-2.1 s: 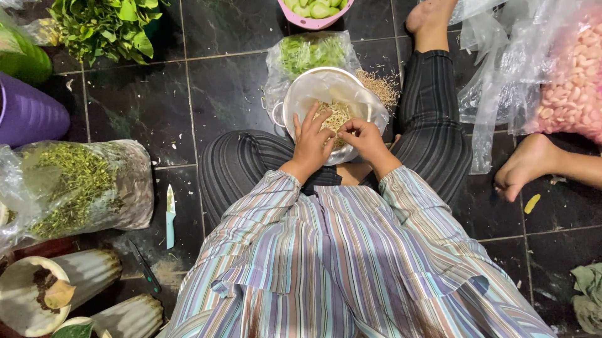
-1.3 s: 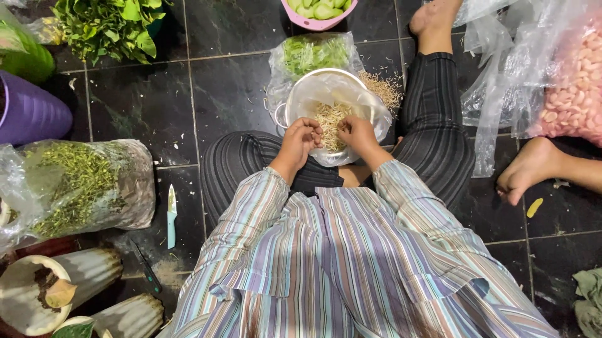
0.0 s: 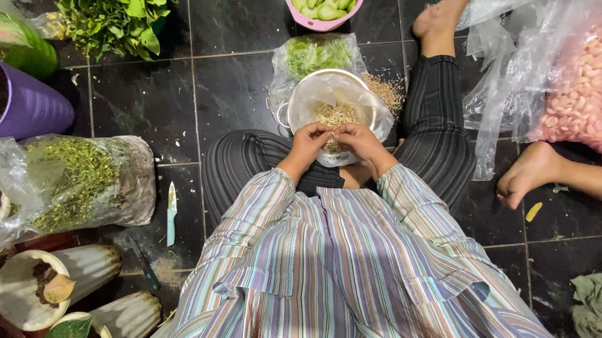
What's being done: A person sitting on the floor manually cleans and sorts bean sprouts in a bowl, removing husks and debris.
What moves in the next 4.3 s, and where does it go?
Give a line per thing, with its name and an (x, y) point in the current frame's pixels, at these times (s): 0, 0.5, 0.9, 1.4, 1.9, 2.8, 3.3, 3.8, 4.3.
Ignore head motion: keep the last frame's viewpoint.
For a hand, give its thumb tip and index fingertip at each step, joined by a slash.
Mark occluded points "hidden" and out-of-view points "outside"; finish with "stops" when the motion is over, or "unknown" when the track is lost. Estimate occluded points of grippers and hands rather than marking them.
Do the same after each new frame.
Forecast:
small bunch of bean sprouts: (325, 134) (313, 134) (311, 134) (317, 132) (323, 135) (321, 136) (320, 137) (317, 137) (314, 137)
left hand: (330, 134)/(331, 128) (318, 126)/(319, 122) (308, 120)/(314, 121) (322, 131)/(323, 124) (329, 136)/(329, 132) (323, 127)/(324, 127) (327, 130)/(325, 131) (325, 129)/(324, 132) (316, 126)/(319, 124)
right hand: (332, 137)/(335, 135) (353, 120)/(354, 115) (333, 132)/(333, 126) (337, 128)/(338, 127) (334, 133)/(334, 130) (330, 138)/(329, 133) (332, 138)/(333, 136) (345, 121)/(345, 120) (343, 128)/(344, 126)

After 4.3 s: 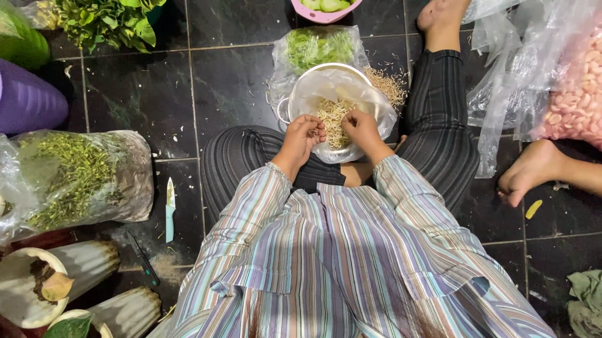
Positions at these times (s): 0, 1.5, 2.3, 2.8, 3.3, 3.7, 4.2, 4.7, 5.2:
left hand: (316, 121)/(318, 119) (325, 124)/(325, 122) (314, 123)/(318, 119) (316, 121)/(319, 120) (330, 128)/(329, 126) (321, 126)/(325, 121) (333, 135)/(332, 129) (327, 134)/(329, 131) (320, 124)/(320, 126)
right hand: (343, 123)/(343, 121) (332, 130)/(333, 126) (343, 130)/(340, 126) (338, 127)/(339, 122) (332, 124)/(334, 120) (351, 115)/(351, 115) (335, 126)/(337, 127) (349, 118)/(348, 117) (334, 130)/(336, 127)

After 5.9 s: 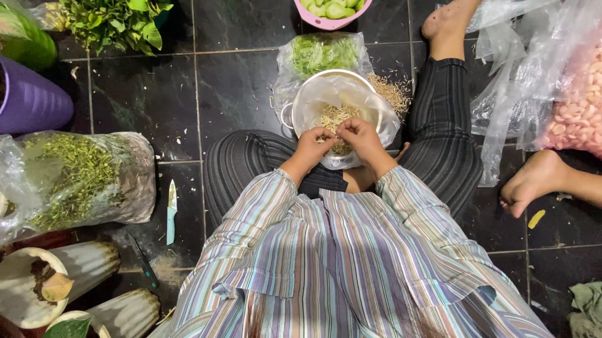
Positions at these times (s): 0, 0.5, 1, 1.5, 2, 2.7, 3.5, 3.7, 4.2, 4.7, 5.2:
left hand: (335, 141)/(335, 136) (322, 125)/(326, 127) (334, 135)/(335, 131) (336, 139)/(336, 136) (330, 127)/(330, 130) (337, 134)/(335, 129) (334, 136)/(330, 133) (328, 128)/(325, 129) (322, 125)/(324, 126) (332, 136)/(332, 130) (332, 137)/(331, 134)

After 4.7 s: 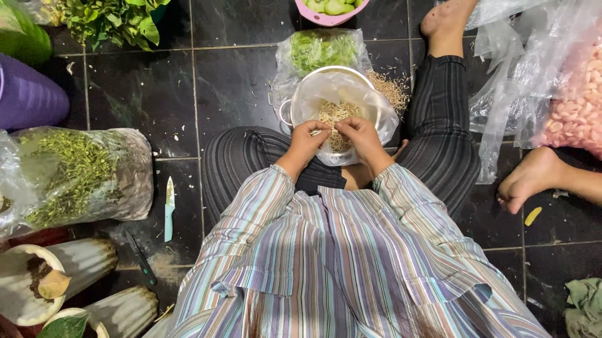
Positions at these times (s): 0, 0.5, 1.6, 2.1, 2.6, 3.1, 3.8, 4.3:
left hand: (329, 133)/(329, 127) (330, 134)/(328, 130) (330, 129)/(330, 128) (326, 126)/(326, 128) (320, 121)/(319, 123) (315, 120)/(317, 122) (327, 128)/(325, 130) (325, 128)/(324, 129)
right hand: (337, 125)/(337, 127) (336, 128)/(338, 128) (334, 127)/(334, 124) (327, 133)/(330, 129) (343, 120)/(346, 116) (331, 132)/(332, 128) (333, 132)/(332, 124) (338, 124)/(338, 123)

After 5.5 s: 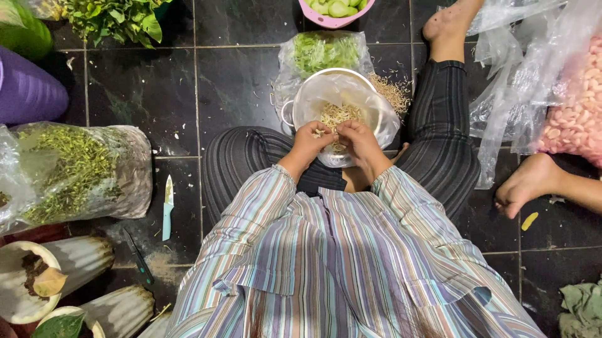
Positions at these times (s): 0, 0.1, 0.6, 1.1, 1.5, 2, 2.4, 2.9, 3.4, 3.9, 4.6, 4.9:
left hand: (334, 136)/(330, 131) (335, 137)/(330, 131) (332, 136)/(331, 132) (329, 134)/(328, 131) (321, 131)/(326, 123) (329, 129)/(330, 128) (332, 138)/(333, 136) (332, 140)/(332, 139) (322, 123)/(322, 127) (328, 130)/(330, 128) (334, 136)/(333, 132) (333, 139)/(333, 137)

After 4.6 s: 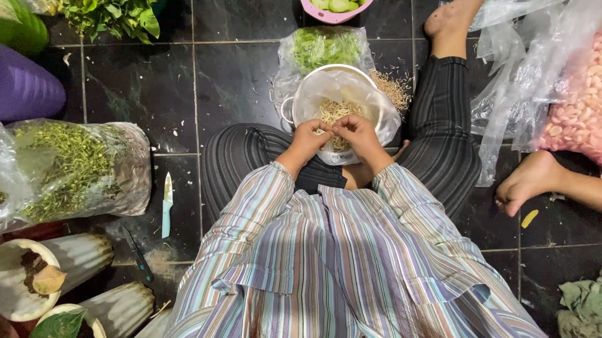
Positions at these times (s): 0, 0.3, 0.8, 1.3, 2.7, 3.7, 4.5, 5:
left hand: (333, 133)/(332, 129) (332, 136)/(332, 134) (325, 131)/(328, 130) (320, 124)/(320, 125) (326, 125)/(327, 125) (330, 132)/(328, 130) (324, 125)/(320, 122) (328, 126)/(329, 125)
right hand: (331, 130)/(333, 127) (333, 130)/(335, 130) (348, 126)/(345, 120) (339, 135)/(341, 131) (330, 135)/(332, 132) (337, 132)/(337, 130) (339, 145)/(345, 143) (343, 130)/(343, 123)

